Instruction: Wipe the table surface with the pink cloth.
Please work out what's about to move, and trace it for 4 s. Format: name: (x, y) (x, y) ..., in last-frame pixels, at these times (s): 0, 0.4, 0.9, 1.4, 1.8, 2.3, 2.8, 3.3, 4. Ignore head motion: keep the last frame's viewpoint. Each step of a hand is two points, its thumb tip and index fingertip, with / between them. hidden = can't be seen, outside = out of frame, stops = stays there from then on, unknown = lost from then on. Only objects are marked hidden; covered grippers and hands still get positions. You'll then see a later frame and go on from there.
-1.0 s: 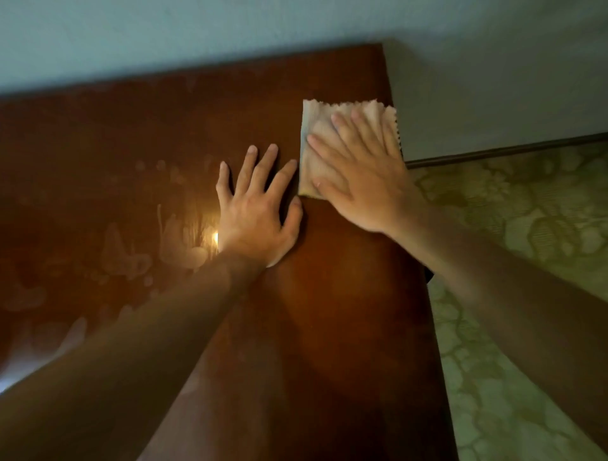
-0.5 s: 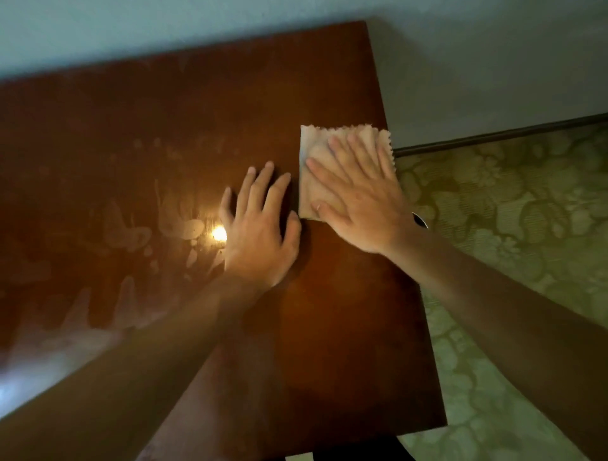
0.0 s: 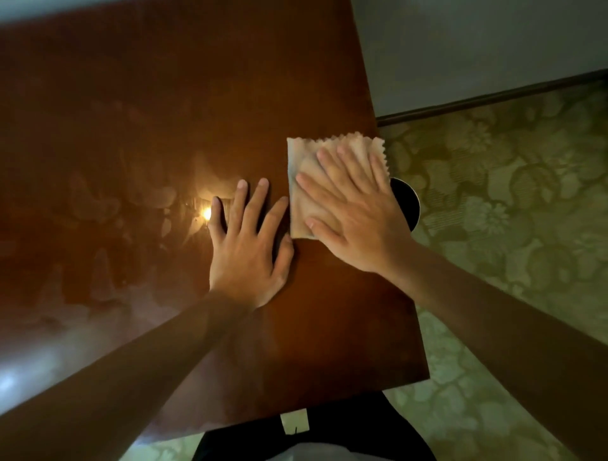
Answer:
pink cloth: (338, 186) (342, 226) (353, 278) (380, 350) (371, 350) (282, 321) (124, 358) outside outside
left hand: (288, 232)/(279, 196) (290, 233)/(280, 194) (288, 235)/(282, 198) (296, 345)/(309, 307) (295, 353)/(305, 313) (183, 375)/(191, 345) (28, 408)/(32, 380) outside outside
right hand: (313, 213)/(308, 168) (318, 248)/(310, 207) (325, 295)/(324, 250) (354, 364)/(355, 320) (352, 366)/(344, 324) (265, 348)/(245, 308) (117, 391)/(93, 352) outside outside

